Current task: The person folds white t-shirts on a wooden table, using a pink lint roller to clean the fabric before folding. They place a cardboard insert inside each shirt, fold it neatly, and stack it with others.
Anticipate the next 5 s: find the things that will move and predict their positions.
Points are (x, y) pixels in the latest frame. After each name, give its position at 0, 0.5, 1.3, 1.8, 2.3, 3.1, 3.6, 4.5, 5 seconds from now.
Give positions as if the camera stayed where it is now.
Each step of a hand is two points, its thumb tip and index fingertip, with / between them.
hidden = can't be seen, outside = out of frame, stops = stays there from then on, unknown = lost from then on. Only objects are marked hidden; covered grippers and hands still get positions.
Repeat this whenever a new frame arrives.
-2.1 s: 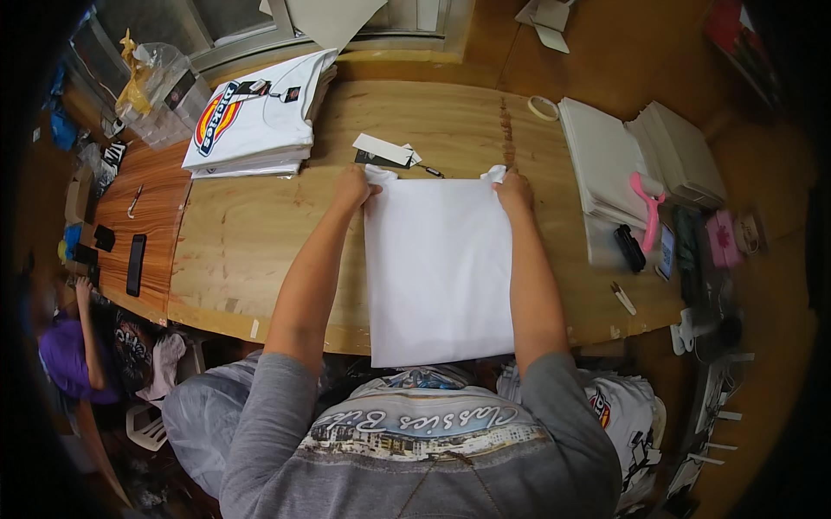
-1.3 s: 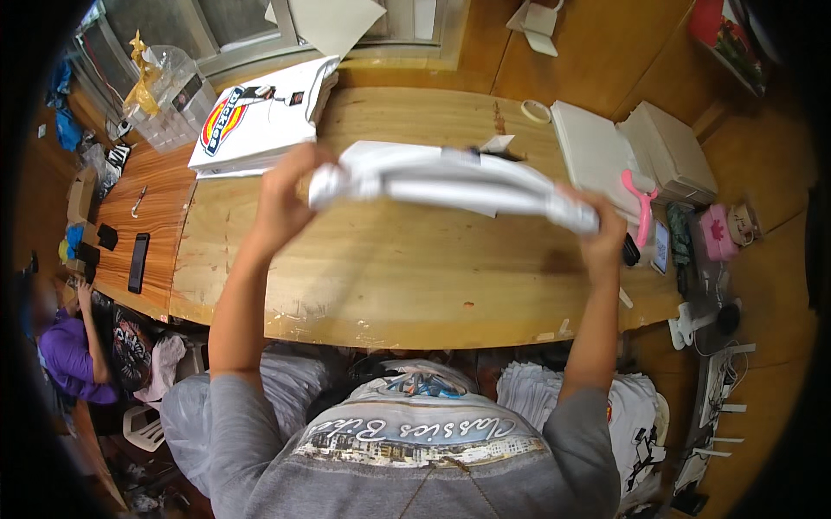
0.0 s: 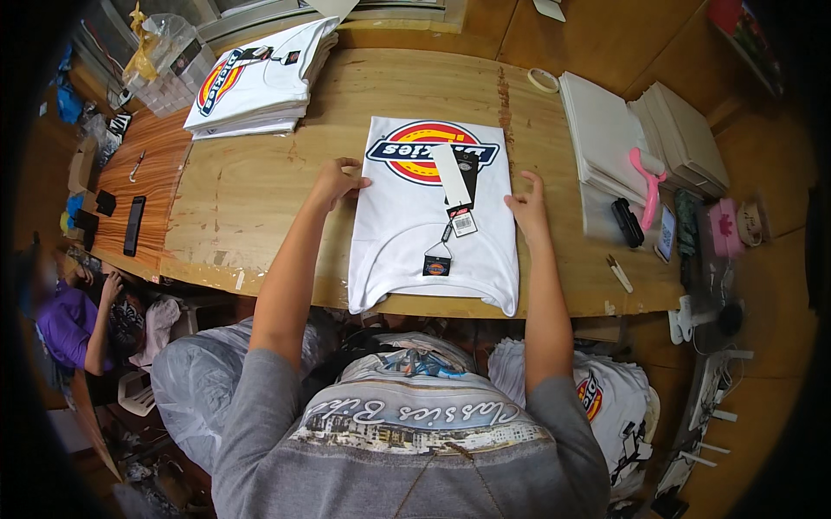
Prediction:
bunch of hang tags: (457, 179) (460, 171) (440, 161) (441, 157) (456, 159) (448, 155) (442, 139) (416, 169) (417, 168)
pink lint roller: (651, 182) (651, 182) (651, 182) (651, 182) (651, 182) (651, 182) (651, 182) (649, 173) (650, 160)
left hand: (371, 181)/(360, 166) (480, 190)/(447, 139) (449, 162)/(430, 144) (442, 165)/(427, 145) (455, 173)/(446, 150) (449, 171)/(436, 149) (456, 149)/(435, 146) (428, 184)/(422, 175) (423, 182)/(426, 176)
right hand: (504, 201)/(521, 175) (491, 208)/(503, 205) (473, 177)/(470, 173) (453, 167)/(453, 148) (455, 170)/(463, 150) (450, 173)/(447, 164) (441, 171)/(439, 168) (638, 189)/(649, 182) (650, 183)/(654, 172)

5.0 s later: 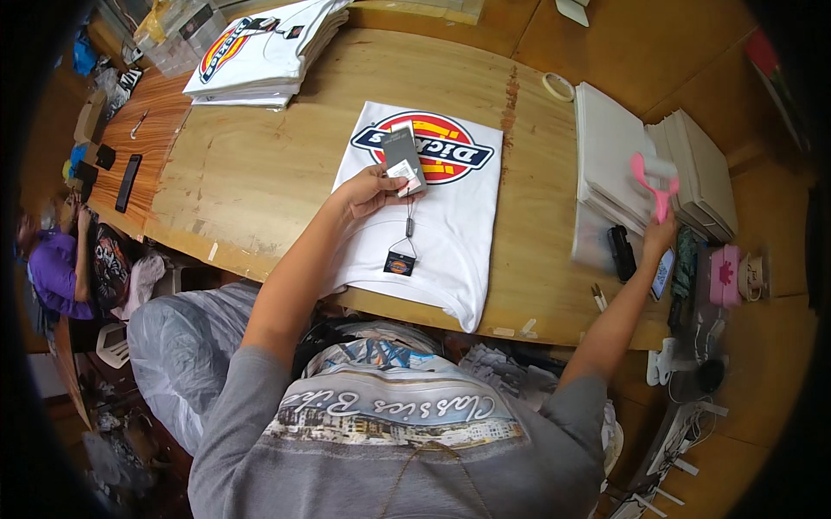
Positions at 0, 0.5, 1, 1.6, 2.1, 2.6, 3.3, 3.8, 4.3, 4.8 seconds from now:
bunch of hang tags: (404, 160) (402, 323) (400, 329) (404, 310) (405, 313) (410, 324) (376, 322) stops
pink lint roller: (658, 188) (462, 210) (473, 187) (455, 247) (454, 248) (468, 231) (499, 277) (499, 275) (488, 274) (496, 287)
left hand: (405, 175)/(412, 168) (391, 329)/(399, 316) (394, 331)/(421, 317) (394, 321)/(428, 309) (398, 320)/(432, 309) (397, 323)/(419, 315) (428, 245)/(439, 230) (446, 228)/(446, 222) (430, 227)/(434, 226) (444, 225)/(444, 221)
right hand: (654, 213)/(660, 202) (510, 197)/(492, 189) (528, 195)/(514, 173) (477, 292)/(485, 265) (488, 279)/(489, 256) (506, 273)/(511, 245) (525, 332)/(533, 307) (524, 329)/(532, 307) (518, 327)/(526, 301) (524, 338)/(530, 314)

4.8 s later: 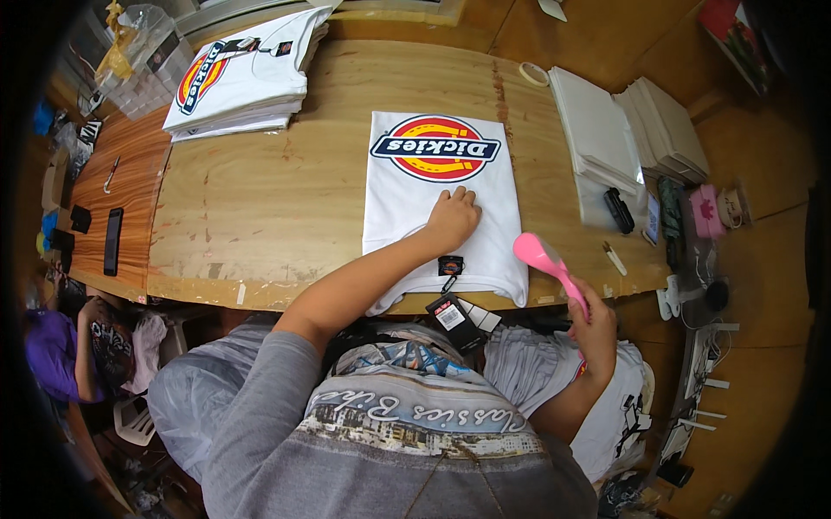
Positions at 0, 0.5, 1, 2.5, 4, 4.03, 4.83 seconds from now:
pink lint roller: (547, 262) (546, 258) (486, 264) (495, 275) (568, 252) stops
left hand: (468, 220)/(467, 216) (430, 220)/(431, 213) (448, 209)/(451, 199) (454, 199)/(450, 198) (457, 224)/(464, 225) stops
right hand: (575, 300)/(573, 279) (565, 294)/(564, 273) (513, 299)/(509, 278) (543, 308)/(534, 286) (580, 290)/(580, 269) stops

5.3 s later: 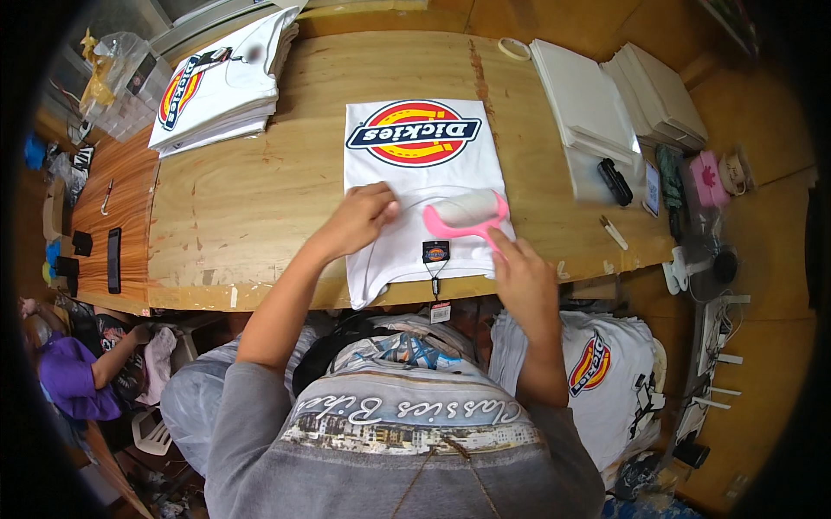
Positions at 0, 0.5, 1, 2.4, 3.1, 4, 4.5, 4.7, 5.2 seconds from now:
folded white Dickies t-shirt: (423, 197) (423, 197) (423, 197) (423, 197) (427, 195) (428, 193) (377, 100) (276, 32) (236, 72)
bunch of hang tags: (440, 313) (440, 313) (432, 319) (469, 195) (424, 164) (419, 168) (361, 80) (257, 13) (219, 75)
pink lint roller: (473, 221) (576, 198) (566, 233) stops
left hand: (395, 211)/(396, 203) (398, 287)/(398, 281) (419, 336)/(418, 312) (465, 200)/(462, 184) (375, 196)/(345, 170) (401, 283)/(398, 279) (412, 246)/(401, 237) (338, 215)/(327, 205) (223, 216)/(224, 217)
right hand: (500, 256)/(497, 234) (590, 235)/(595, 216) (511, 288)/(510, 281) (475, 177)/(467, 168) (491, 205)/(497, 179) (478, 281)/(447, 279) (442, 185)/(459, 155) (344, 56)/(353, 30) (288, 60)/(296, 38)

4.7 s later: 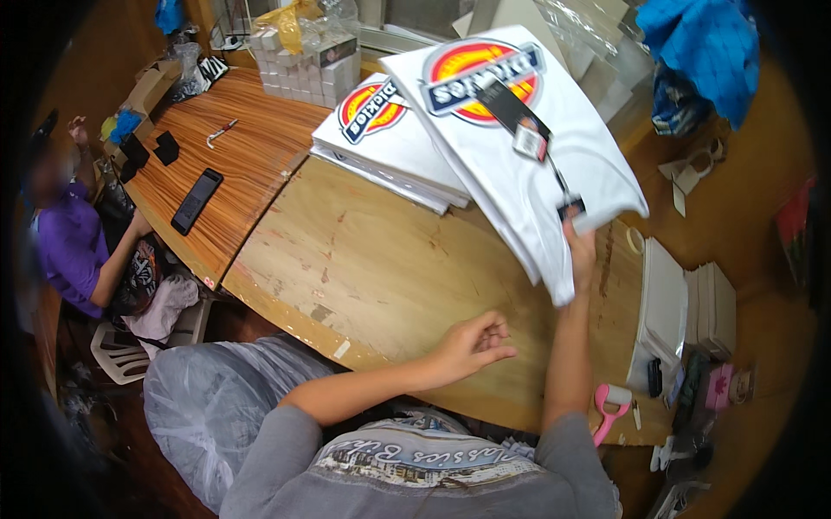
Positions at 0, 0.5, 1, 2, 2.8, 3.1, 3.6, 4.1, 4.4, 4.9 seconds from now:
folded white Dickies t-shirt: (517, 149) (424, 127) (420, 124) (417, 118) stops
bunch of hang tags: (515, 119) (411, 120) (404, 114) stops
pink lint roller: (610, 410) (610, 410) (610, 410) (604, 400) (665, 385) stops
unfolded white Dickies t-shirt: (602, 502) (602, 502) (602, 502) (602, 502) (602, 502) outside outside outside outside (433, 471)
left hand: (509, 352)/(499, 338) (364, 266)/(358, 263) (330, 112)/(319, 143) (500, 226)/(449, 205) (542, 460)/(564, 447) (548, 501)/(567, 496) outside (618, 518)/(620, 510) outside/(568, 512) unknown
right hand: (562, 220)/(570, 194) (477, 153)/(490, 136) (477, 156)/(473, 154) (592, 429)/(605, 419) (587, 491)/(598, 485) outside outside outside (656, 500)/(664, 493) (580, 430)/(583, 423)

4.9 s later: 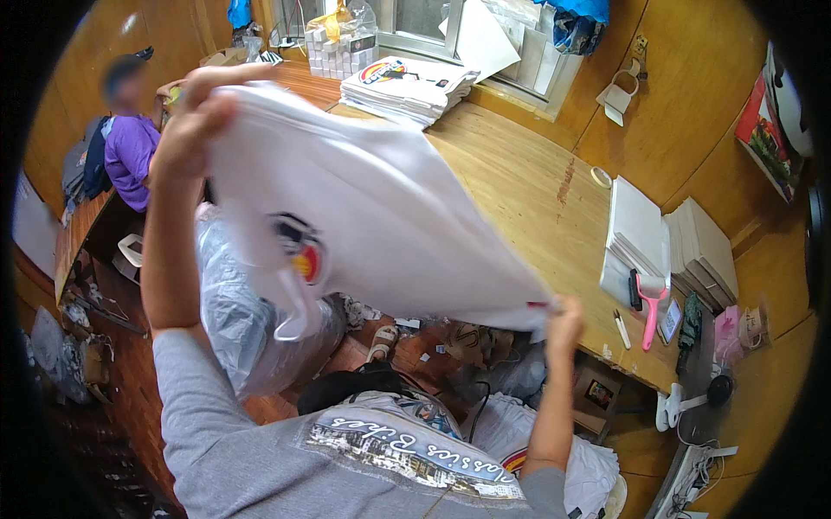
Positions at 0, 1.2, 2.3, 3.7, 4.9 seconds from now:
unfolded white Dickies t-shirt: (370, 214) (489, 143) (454, 146) (444, 183) (479, 221)
left hand: (243, 117)/(282, 100) (242, 54)/(236, 48) (275, 99)/(283, 91) (388, 134)/(383, 125) (376, 123)/(370, 122)
right hand: (549, 310)/(551, 300) (794, 233)/(794, 222) (713, 353)/(718, 346) (563, 293)/(576, 280) (584, 222)/(598, 220)

